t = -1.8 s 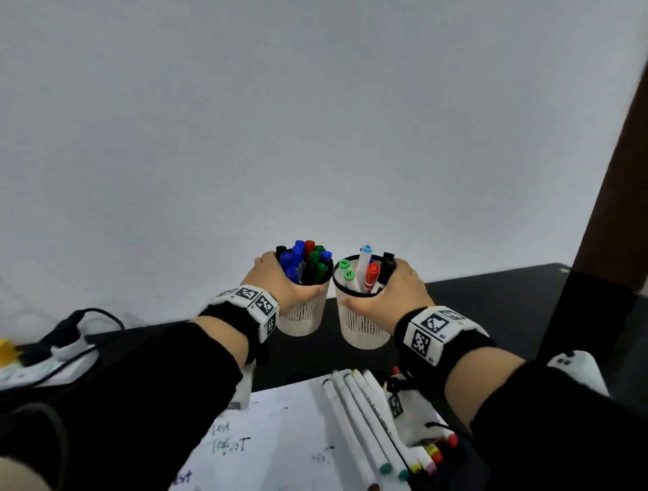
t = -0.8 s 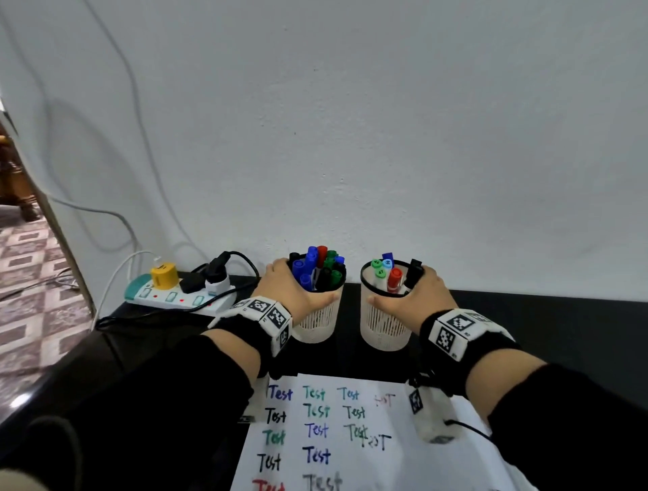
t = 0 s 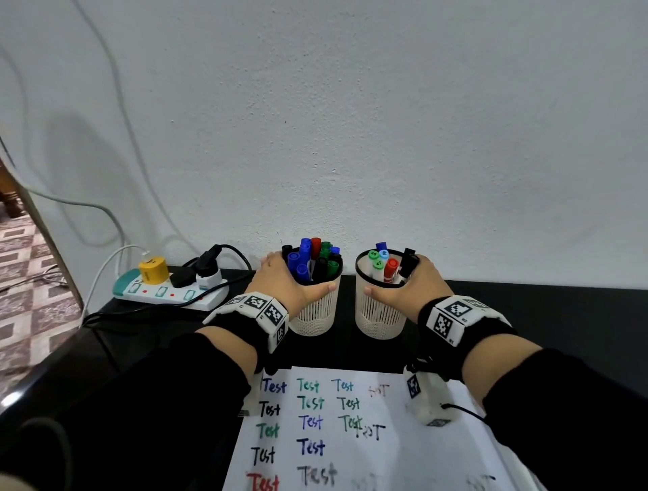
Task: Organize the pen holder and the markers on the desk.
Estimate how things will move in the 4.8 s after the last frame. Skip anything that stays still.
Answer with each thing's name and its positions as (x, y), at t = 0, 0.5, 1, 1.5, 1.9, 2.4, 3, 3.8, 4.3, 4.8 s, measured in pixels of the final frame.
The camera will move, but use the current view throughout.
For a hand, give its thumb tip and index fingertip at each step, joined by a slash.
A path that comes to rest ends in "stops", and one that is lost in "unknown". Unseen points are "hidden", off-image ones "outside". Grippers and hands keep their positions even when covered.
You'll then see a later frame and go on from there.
white paper sheets with 'Test' writing: (359, 438) (359, 438) (359, 438) (359, 438) (359, 438) (359, 438) (359, 438) (359, 438) (359, 438) (390, 422)
bunch of loose markers: (511, 464) (511, 464) (511, 464) (511, 464) (550, 457) (552, 450) (588, 463) (577, 429) (619, 460) outside
left hand: (335, 283)/(290, 260) (341, 286)/(278, 243) (358, 371)/(291, 310) outside/(394, 412) outside/(403, 410) outside/(406, 413) outside/(404, 412) outside/(403, 412) outside/(402, 411) outside/(335, 408)
right hand: (356, 287)/(383, 265) (364, 293)/(419, 258) (469, 366)/(503, 342) outside/(603, 461) outside/(587, 420) (539, 478)/(571, 414) outside/(616, 432) (538, 438)/(573, 421) (564, 446)/(615, 429) outside/(562, 416)

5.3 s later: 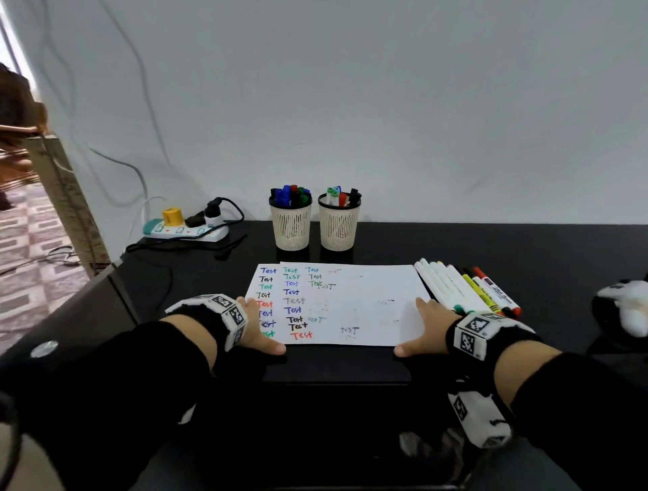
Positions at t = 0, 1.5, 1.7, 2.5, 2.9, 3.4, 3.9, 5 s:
white paper sheets with 'Test' writing: (339, 303) (344, 300) (341, 298) (343, 296) (342, 297) (340, 296) (337, 295) (332, 285)
left hand: (286, 347)/(248, 300) (282, 340)/(259, 292) (281, 336)/(258, 290) (282, 334)/(257, 292) (284, 331)/(261, 294) (283, 332)/(260, 292) (278, 331)/(250, 289) (276, 316)/(256, 284)
right hand: (389, 351)/(419, 297) (401, 336)/(422, 288) (401, 331)/(421, 289) (406, 335)/(421, 297) (407, 333)/(413, 287) (408, 333)/(414, 296) (401, 334)/(411, 289) (393, 315)/(403, 281)

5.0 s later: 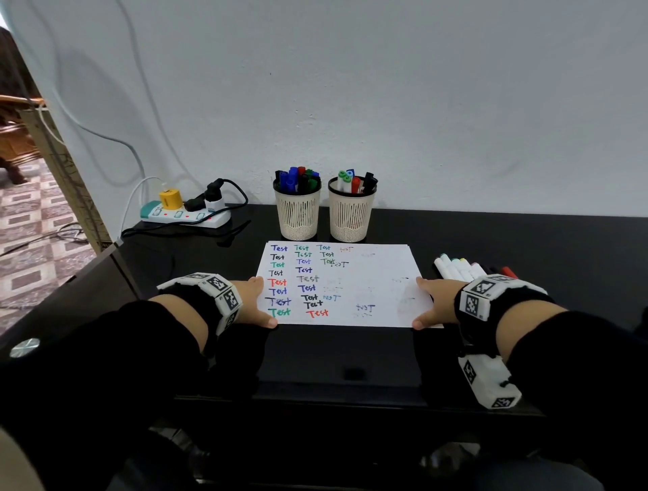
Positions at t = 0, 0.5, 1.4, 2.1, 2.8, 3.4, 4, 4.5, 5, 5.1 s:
bunch of loose markers: (476, 277) (476, 277) (494, 284) (483, 275) (461, 269) (464, 269) (471, 271) stops
left hand: (277, 318)/(256, 279) (342, 297)/(316, 261) (372, 308)/(345, 273) stops
right hand: (408, 321)/(421, 280) (423, 285)/(456, 255) (477, 294)/(509, 276) (467, 280)/(486, 263) (446, 274)/(452, 257) (457, 266)/(475, 253) (456, 290)/(484, 270) (456, 304)/(472, 277) (451, 299)/(466, 274) (457, 298)/(473, 273)

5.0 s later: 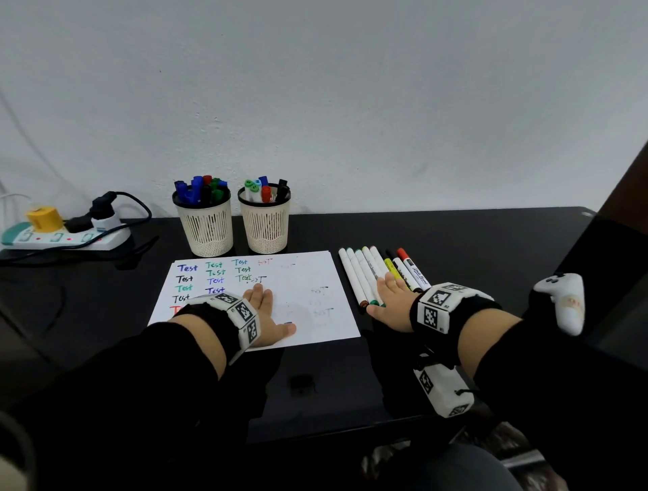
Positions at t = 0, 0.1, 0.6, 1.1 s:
right hand: (367, 306)/(382, 277) (374, 303)/(388, 276) (393, 295)/(413, 276) (389, 291)/(409, 267)

